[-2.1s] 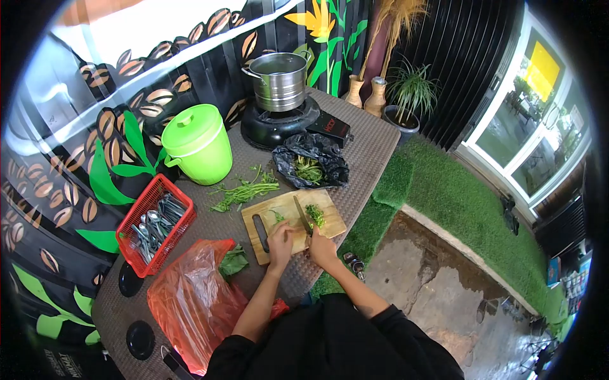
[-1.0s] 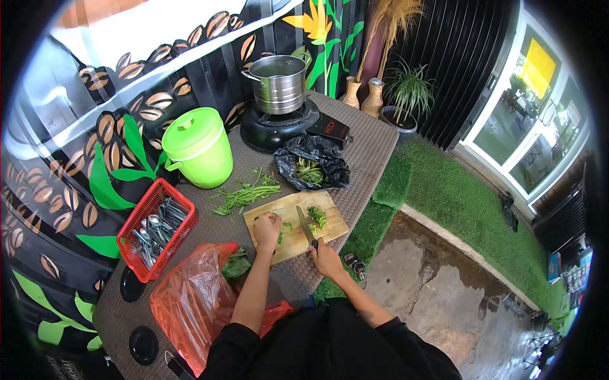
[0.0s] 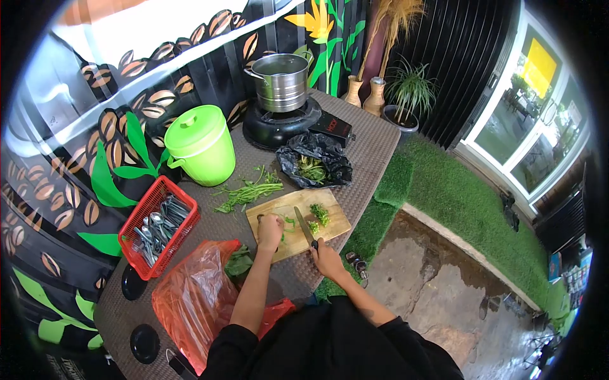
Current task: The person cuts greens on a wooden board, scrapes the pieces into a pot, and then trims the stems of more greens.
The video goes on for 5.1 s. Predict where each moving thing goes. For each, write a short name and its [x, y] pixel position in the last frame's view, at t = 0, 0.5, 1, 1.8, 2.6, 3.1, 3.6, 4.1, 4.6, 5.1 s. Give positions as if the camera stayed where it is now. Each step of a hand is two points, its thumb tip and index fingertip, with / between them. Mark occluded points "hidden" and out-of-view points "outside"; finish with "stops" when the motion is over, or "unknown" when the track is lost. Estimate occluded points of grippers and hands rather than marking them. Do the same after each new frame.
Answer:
kitchen knife with black handle: [304, 228] [303, 227] [309, 225] [311, 222] [308, 222] [305, 222] [303, 215] [303, 222] [301, 214] [306, 220]
small bunch of green stems: [287, 221] [287, 221] [290, 220] [300, 226] [301, 228] hidden hidden hidden hidden [297, 231]
left hand: [282, 220]/[280, 220] [277, 210]/[276, 212] [290, 213]/[288, 211] [299, 227]/[299, 223] [300, 227]/[301, 223] [300, 228]/[301, 224] [300, 228]/[300, 224] [300, 226]/[299, 223] [299, 228]/[299, 225] [300, 234]/[302, 225]
right hand: [312, 246]/[320, 244] [311, 246]/[319, 244] [314, 245]/[323, 243] [318, 240]/[326, 236] [319, 245]/[323, 237] [314, 241]/[319, 235] [311, 233]/[314, 225] [307, 243]/[313, 236] [308, 233]/[315, 225] [313, 237]/[320, 232]

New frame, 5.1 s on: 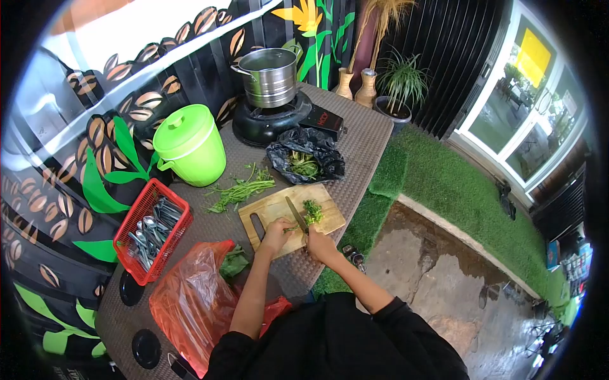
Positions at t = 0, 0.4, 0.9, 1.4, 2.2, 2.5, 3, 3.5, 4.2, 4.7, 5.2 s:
left hand: [294, 232]/[296, 222] [297, 225]/[296, 220] [294, 223]/[292, 216] [293, 224]/[290, 216] [293, 224]/[291, 221] [295, 224]/[292, 221] [295, 224]/[295, 220] [294, 223]/[293, 220] [291, 224]/[286, 214] [291, 224]/[287, 220] [290, 225]/[288, 222]

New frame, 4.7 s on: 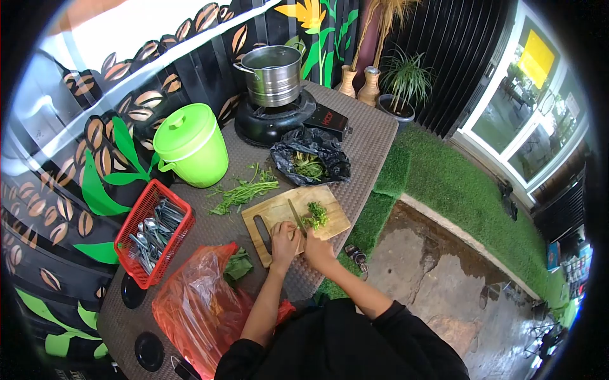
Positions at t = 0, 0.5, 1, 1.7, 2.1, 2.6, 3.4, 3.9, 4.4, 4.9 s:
kitchen knife with black handle: [299, 220] [296, 220] [295, 215] [293, 216] [299, 216] [311, 215] [309, 214] [308, 210] [314, 214] [315, 215]
left hand: [295, 228]/[292, 224] [295, 228]/[293, 226] [294, 229]/[290, 223] [294, 229]/[290, 225] [293, 229]/[290, 226] [302, 216]/[302, 213] [307, 218]/[306, 215] stops
right hand: [307, 241]/[311, 233] [304, 241]/[309, 233] [306, 235]/[309, 230] [302, 235]/[306, 229] [305, 236]/[314, 230] [316, 235]/[324, 230] [314, 236]/[319, 229] [312, 230]/[320, 223] [320, 228]/[324, 228] [320, 233]/[324, 233]

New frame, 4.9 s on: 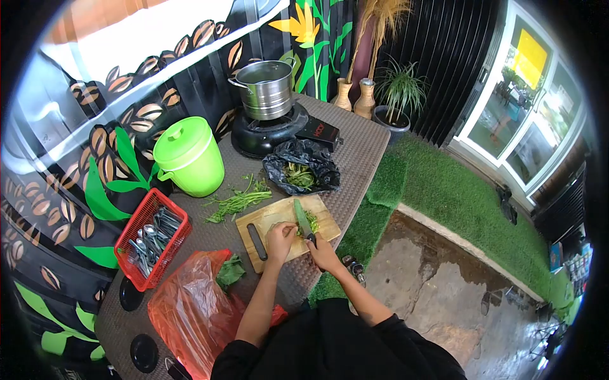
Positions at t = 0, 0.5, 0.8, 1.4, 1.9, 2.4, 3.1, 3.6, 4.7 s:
kitchen knife with black handle: [304, 221] [295, 228] [297, 238] [294, 239] [292, 236] [313, 209] [329, 209] [315, 141] [251, 64]
wooden cutting board: [287, 230] [287, 230] [287, 230] [287, 230] [287, 230] [285, 230] [290, 239] [269, 187] [237, 74]
pile of chopped greens: [310, 222] [310, 222] [310, 222] [310, 222] [310, 222] [310, 222] [308, 238] [290, 170] [266, 43]
left hand: [296, 226]/[294, 224] [297, 230]/[277, 209] [299, 231]/[276, 206] [301, 233]/[276, 205] [289, 220]/[276, 209] [278, 243]/[261, 230] [276, 235]/[273, 234] [225, 177]/[238, 177] [214, 56]/[228, 54]
right hand: [308, 238]/[312, 239] [311, 247]/[317, 240] [311, 254]/[316, 245] [308, 257]/[313, 248] [309, 255]/[314, 247] [328, 226]/[333, 221] [334, 231]/[338, 228] [326, 163]/[328, 165] [267, 73]/[269, 69]

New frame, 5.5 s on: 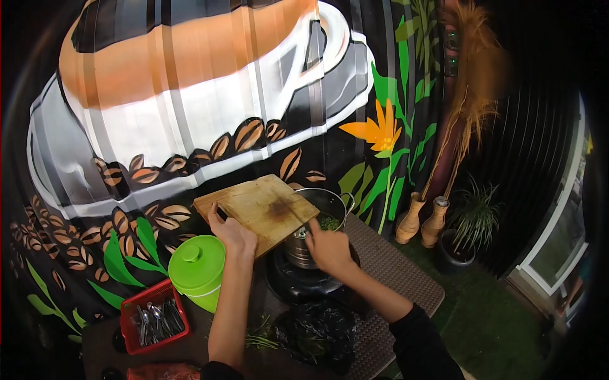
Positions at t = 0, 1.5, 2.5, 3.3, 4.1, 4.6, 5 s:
kitchen knife with black handle: [300, 233] [326, 205] [340, 210] [323, 207] [306, 303] [316, 367] outside
wooden cutting board: [257, 211] [260, 204] [258, 210] [253, 210] [243, 339] outside outside
left hand: [214, 202]/[237, 190] [214, 198]/[244, 181] [198, 208]/[230, 191] [196, 208]/[236, 192] [163, 333]/[206, 333] [235, 376]/outside [262, 358]/[264, 352]
right hand: [309, 233]/[315, 222] [334, 218]/[341, 218] [356, 222]/[356, 235] [338, 221]/[342, 224] [298, 327]/[313, 325] outside outside

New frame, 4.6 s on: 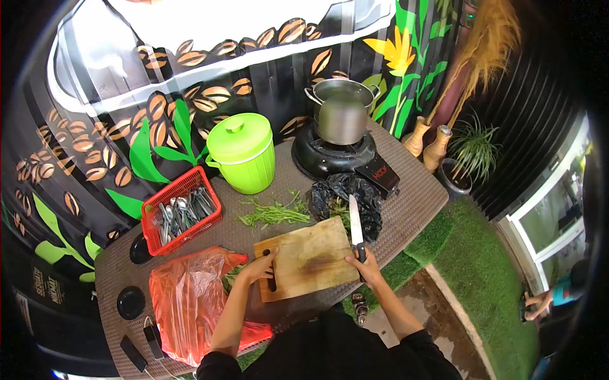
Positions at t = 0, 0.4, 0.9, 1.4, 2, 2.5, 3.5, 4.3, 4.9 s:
kitchen knife with black handle: [356, 223] [352, 246] [355, 247] [349, 246] [339, 246] [345, 244] [343, 219] [348, 191] [343, 231]
wooden cutting board: [306, 258] [303, 267] [294, 266] stops
long leafy green stalk: hidden hidden hidden [291, 206] [284, 206] [311, 258] [313, 273] [315, 256] [316, 257]
left hand: [275, 245]/[280, 258] [300, 225]/[301, 219] [300, 216]/[303, 215] [300, 213]/[304, 205] [264, 201]/[264, 196] [292, 219]/[294, 216] [312, 231]/[316, 228] [314, 220]/[317, 218] [324, 246]/[328, 238]
right hand: [346, 255]/[358, 254] [341, 271]/[350, 273] [343, 271]/[348, 274] [339, 272]/[345, 274] [333, 272]/[337, 271] [345, 270]/[340, 268] [330, 253]/[332, 254] [348, 214]/[352, 214] [352, 255]/[339, 259]

